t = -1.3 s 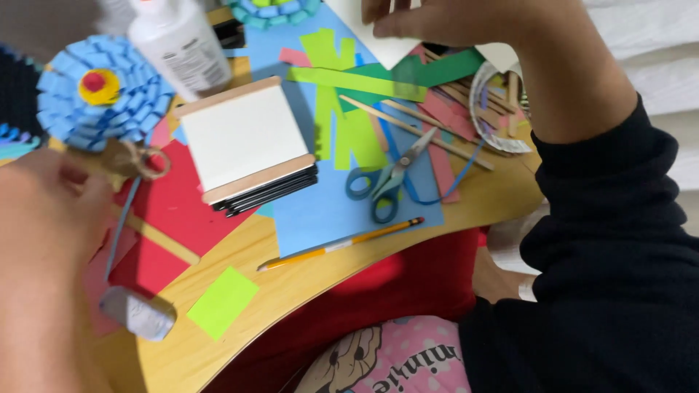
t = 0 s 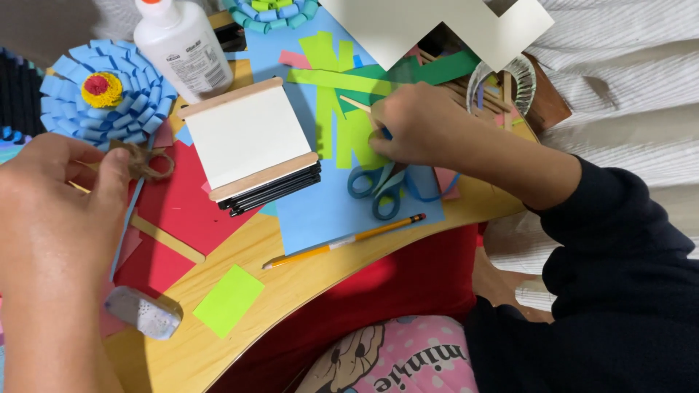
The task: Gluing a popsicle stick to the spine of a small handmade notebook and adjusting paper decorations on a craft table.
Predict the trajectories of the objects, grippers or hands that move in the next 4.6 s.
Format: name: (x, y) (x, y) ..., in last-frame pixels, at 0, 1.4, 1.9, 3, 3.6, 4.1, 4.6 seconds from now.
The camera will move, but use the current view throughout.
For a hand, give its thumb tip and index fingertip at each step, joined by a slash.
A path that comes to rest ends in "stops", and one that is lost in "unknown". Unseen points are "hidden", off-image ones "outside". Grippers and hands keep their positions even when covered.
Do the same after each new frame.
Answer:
wooden popsicle stick: hidden (278, 92) (262, 86) (255, 4) outside outside (237, 1)
white Elmer's glue bottle: (183, 49) (183, 49) (183, 49) (177, 51) outside outside outside
left hand: (117, 150)/(101, 165) (241, 107)/(241, 93) (225, 94)/(233, 87) (181, 61)/(156, 31) outside outside outside
right hand: (378, 137)/(396, 134) (308, 81)/(282, 83) (298, 93)/(287, 81) (273, 32)/(260, 26) (278, 5)/(264, 9) outside/(254, 12) (266, 27)/(240, 31)

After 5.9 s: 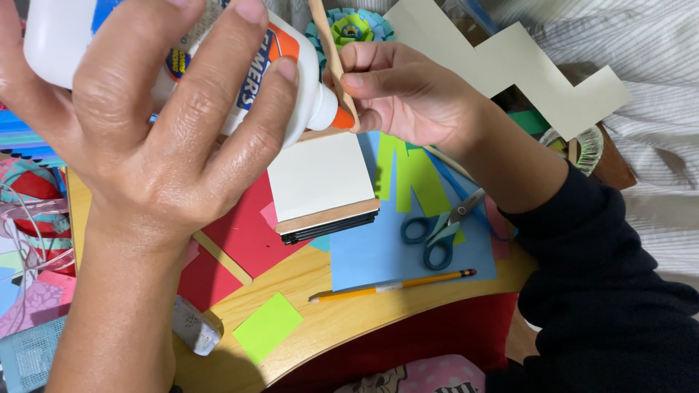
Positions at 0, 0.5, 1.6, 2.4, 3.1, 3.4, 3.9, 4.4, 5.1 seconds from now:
wooden popsicle stick: (334, 63) (333, 63) (334, 75) (335, 94) (336, 103) (344, 93) (355, 67) (327, 111) (310, 168)
white Elmer's glue bottle: (186, 60) (187, 63) (153, 47) (129, 37) (121, 31) (142, 26) (217, 53) (267, 84) (268, 79)
left hand: (269, 43)/(263, 82) (274, 51)/(269, 78) (205, 32)/(214, 41) (166, 14)/(182, 9) (145, 9)/outside (105, 74)/outside (247, 56)/(204, 22) (273, 93)/(266, 65) (226, 90)/(219, 50)
right hand: (350, 86)/(329, 86) (348, 85)/(327, 84) (356, 107)/(336, 106) (359, 125)/(339, 122) (357, 130)/(338, 130) (369, 123)/(350, 118) (386, 99)/(360, 90) (372, 125)/(352, 111) (336, 166)/(330, 155)

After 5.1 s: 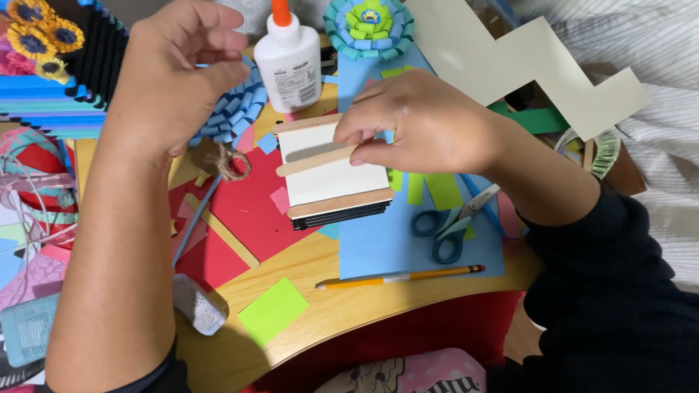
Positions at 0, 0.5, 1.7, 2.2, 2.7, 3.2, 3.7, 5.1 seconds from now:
left hand: (243, 72)/(238, 30) (308, 153)/(323, 137) (309, 153)/(321, 165) (308, 153)/(319, 169) (309, 155)/(310, 171) (309, 152)/(309, 172) (308, 152)/(312, 173) (278, 162)/(281, 157)
right hand: (351, 157)/(347, 145) (351, 156)/(346, 135) (378, 96)/(372, 93) (376, 105)/(369, 93) (378, 102)/(365, 100) (376, 104)/(340, 116) (370, 119)/(342, 121) (373, 130)/(344, 120)

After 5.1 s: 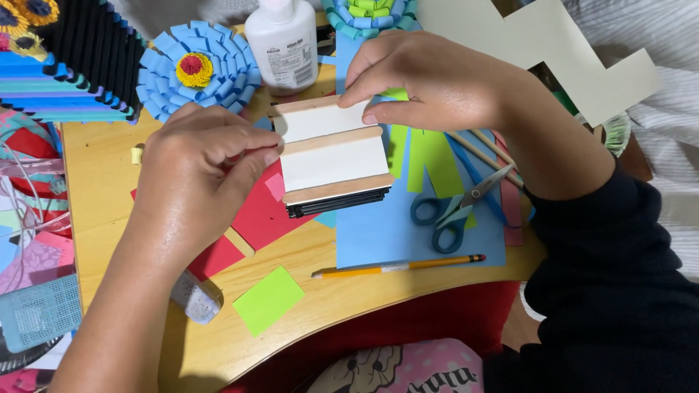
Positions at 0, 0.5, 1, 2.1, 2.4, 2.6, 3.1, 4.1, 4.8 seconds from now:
left hand: (275, 148)/(277, 143) (272, 150)/(276, 140) (265, 135)/(269, 124) (277, 136)/(269, 107) (276, 136)/(269, 107) (277, 137)/(269, 108) (276, 137)/(274, 102) (275, 137)/(274, 103) (288, 173)/(327, 186)
right hand: (375, 116)/(344, 104) (376, 120)/(344, 103) (373, 124)/(343, 103) (373, 130)/(342, 105) stops

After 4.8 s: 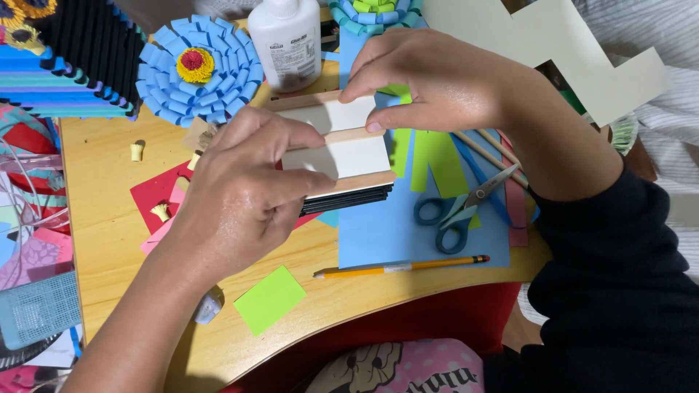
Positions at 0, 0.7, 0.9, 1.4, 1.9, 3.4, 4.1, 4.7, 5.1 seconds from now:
left hand: (290, 172)/(330, 186) (289, 173)/(332, 187) (292, 173)/(333, 187) (291, 178)/(332, 195) (292, 179)/(333, 192) (259, 140)/(306, 143) (217, 137)/(273, 106) (216, 139)/(272, 107) (235, 129)/(269, 103)

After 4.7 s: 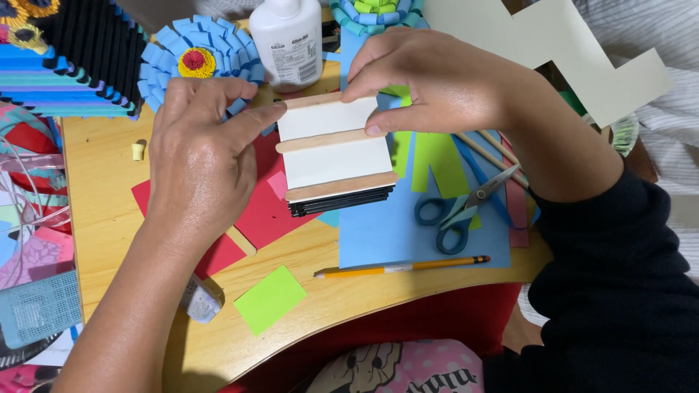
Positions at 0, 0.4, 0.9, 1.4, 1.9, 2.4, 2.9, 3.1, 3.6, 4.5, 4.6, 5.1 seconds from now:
left hand: (221, 136)/(277, 104) (240, 126)/(274, 100) (278, 132)/(277, 97) (284, 132)/(279, 99) (284, 134)/(278, 101) (285, 134)/(279, 102) (285, 135)/(279, 100) (284, 133)/(278, 101) (292, 190)/(277, 90) (304, 193)/(290, 97) stops
right hand: (374, 131)/(344, 100) (375, 130)/(337, 99) (389, 131)/(353, 96) (393, 133)/(362, 100) (391, 133)/(362, 99) (391, 135)/(360, 99) (391, 134)/(360, 100) (391, 133)/(362, 99) (400, 164)/(344, 83) (399, 173)/(345, 97) stops

